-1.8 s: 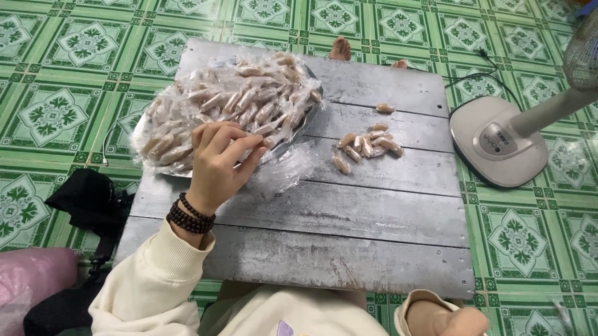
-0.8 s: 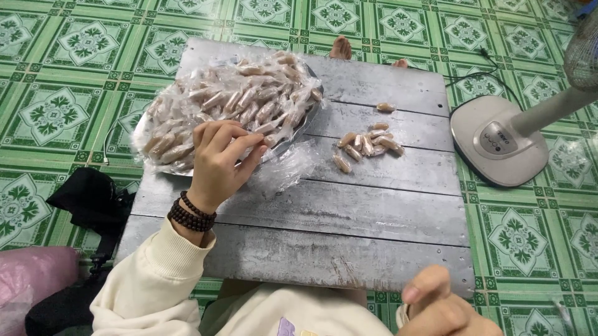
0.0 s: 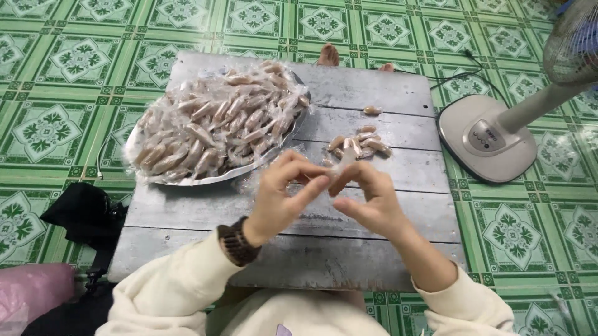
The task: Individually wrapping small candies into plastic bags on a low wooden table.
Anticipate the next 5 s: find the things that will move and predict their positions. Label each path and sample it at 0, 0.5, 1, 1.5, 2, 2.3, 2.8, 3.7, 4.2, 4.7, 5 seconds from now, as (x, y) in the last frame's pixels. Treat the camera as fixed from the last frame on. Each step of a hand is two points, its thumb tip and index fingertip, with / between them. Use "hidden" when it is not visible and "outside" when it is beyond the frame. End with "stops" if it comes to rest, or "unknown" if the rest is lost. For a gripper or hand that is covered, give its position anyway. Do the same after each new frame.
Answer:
clear plastic candy wrapper: (342, 171) (341, 180) (337, 200) (335, 202) (333, 193) (335, 194) (334, 178) (333, 194) stops
left hand: (324, 179)/(327, 171) (332, 192)/(337, 185) (338, 198)/(339, 183) (337, 193)/(337, 185) (331, 186)/(332, 184) (328, 184)/(335, 185) (330, 185)/(328, 180) (324, 181)/(331, 177) (323, 183)/(328, 180) (327, 184)/(332, 178) (322, 184)/(326, 178)
right hand: (332, 203)/(335, 180) (336, 194)/(345, 204) (341, 189)/(350, 202) (342, 193)/(355, 207) (342, 182)/(344, 197) (346, 185)/(347, 196) (331, 199)/(340, 209) (349, 200)/(349, 207) (333, 187)/(342, 197) stops

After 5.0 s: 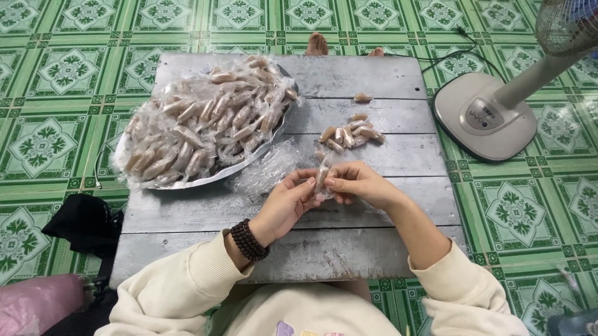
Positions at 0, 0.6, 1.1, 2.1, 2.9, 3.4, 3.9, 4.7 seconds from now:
small tan candy: (321, 179) (323, 179) (322, 179) (332, 169) stops
clear plastic candy wrapper: (322, 188) (326, 189) (326, 188) (338, 169) (325, 181) (328, 182) (333, 182) (334, 182)
left hand: (311, 179)/(316, 173) (319, 181)/(319, 175) (314, 179)/(323, 177) (316, 184)/(314, 161) (318, 193)/(318, 153) (306, 190)/(318, 153) (314, 187)/(315, 149) (311, 191)/(323, 157)
right hand: (325, 180)/(329, 190) (328, 179)/(329, 190) (330, 178)/(331, 188) (345, 157)/(347, 166) (333, 176)/(333, 176) (346, 194)/(331, 154) (354, 190)/(338, 151) (359, 188)/(344, 150)

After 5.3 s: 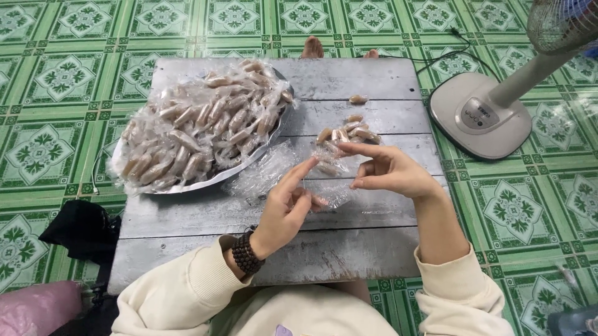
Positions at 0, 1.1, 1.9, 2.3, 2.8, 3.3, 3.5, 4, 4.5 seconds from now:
clear plastic candy wrapper: (333, 182) (323, 166) (268, 179) (266, 183) (270, 182) (270, 182) hidden hidden hidden
left hand: (307, 193)/(314, 156) (295, 193)/(298, 163) (252, 189)/(260, 185) (258, 187)/(259, 178) (270, 207)/(257, 179) (252, 199)/(255, 181) (254, 198)/(255, 182) (238, 167)/(231, 155) (244, 135)/(240, 131)
right hand: (358, 185)/(343, 145) (342, 161)/(335, 159) (284, 177)/(267, 163) (272, 202)/(265, 174) (281, 187)/(265, 168) (282, 185)/(271, 159) (279, 192)/(270, 182) (281, 185)/(268, 173) (313, 163)/(303, 154)

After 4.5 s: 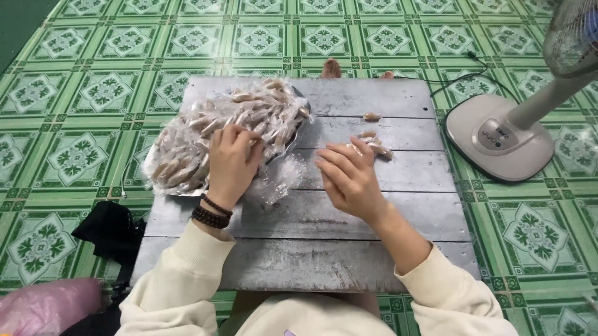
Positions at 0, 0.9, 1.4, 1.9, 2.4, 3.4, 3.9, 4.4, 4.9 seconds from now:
clear plastic candy wrapper: hidden (336, 177) (332, 189) (333, 187) (336, 185) (337, 187) (338, 188) (333, 189) (327, 198)
left hand: (259, 143)/(255, 139) (320, 187)/(329, 173) (331, 198)/(326, 179) (337, 203)/(335, 184) (331, 196)/(338, 179) (329, 194)/(338, 179) (329, 195)/(336, 181) (337, 197)/(335, 192) (324, 183)/(331, 192)
right hand: (322, 170)/(313, 161) (331, 184)/(333, 199) (331, 175)/(325, 176) (339, 166)/(332, 174) (342, 163)/(334, 171) (347, 159)/(339, 167) (347, 159)/(340, 167) (333, 170)/(333, 175) (329, 176)/(331, 176)

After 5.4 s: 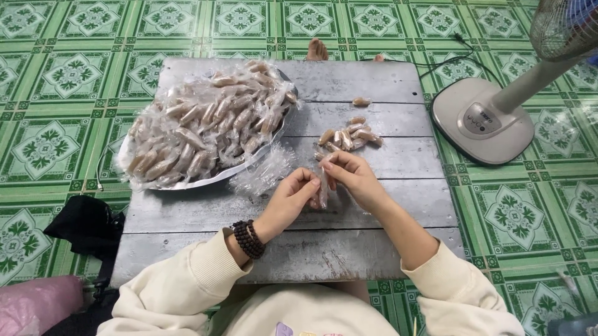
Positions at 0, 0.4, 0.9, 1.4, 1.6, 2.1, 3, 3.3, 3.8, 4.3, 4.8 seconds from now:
small tan candy: (324, 185) (324, 188) (324, 185) (324, 180) (324, 177) (321, 184) hidden hidden hidden hidden (330, 171)
clear plastic candy wrapper: (323, 189) (323, 189) (323, 187) (323, 185) (322, 183) (323, 185) (322, 173) (323, 172) (324, 174) (323, 175) (328, 179)
right hand: (326, 163)/(324, 167) (318, 176)/(319, 171) (320, 174)/(318, 171) (326, 171)/(321, 143) (330, 168)/(327, 147) (325, 172)/(320, 162) (328, 170)/(330, 151) (329, 167)/(330, 150) (334, 163)/(321, 160) (337, 160)/(331, 151) (343, 155)/(332, 148)

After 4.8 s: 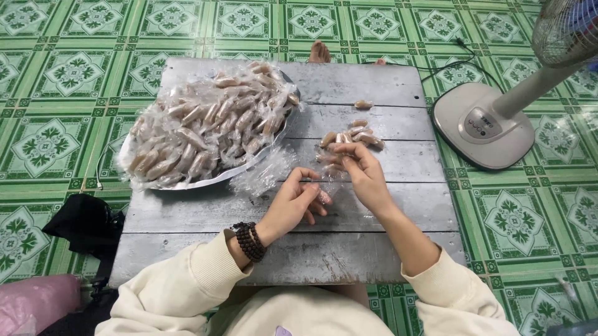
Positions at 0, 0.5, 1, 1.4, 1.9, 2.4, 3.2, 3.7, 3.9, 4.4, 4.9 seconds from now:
clear plastic candy wrapper: (330, 181) (331, 179) (324, 175) (324, 175) (328, 175) (333, 171) (333, 170) (337, 176) (337, 176) (342, 174) (337, 179)
left hand: (315, 185)/(317, 177) (315, 185)/(316, 177) (313, 182)/(316, 176) (313, 182)/(317, 176) (313, 182)/(316, 176) (313, 183)/(316, 176) (312, 182)/(316, 175) (314, 184)/(319, 176) (315, 184)/(320, 178) (354, 270)/(370, 247) outside
right hand: (345, 156)/(335, 150) (342, 157)/(331, 153) (328, 168)/(332, 157) (332, 165)/(332, 148) (340, 156)/(343, 148) (342, 154)/(343, 147) (339, 162)/(342, 157) (347, 155)/(337, 154) (349, 156)/(338, 153) (356, 154)/(346, 150) (349, 160)/(341, 156)

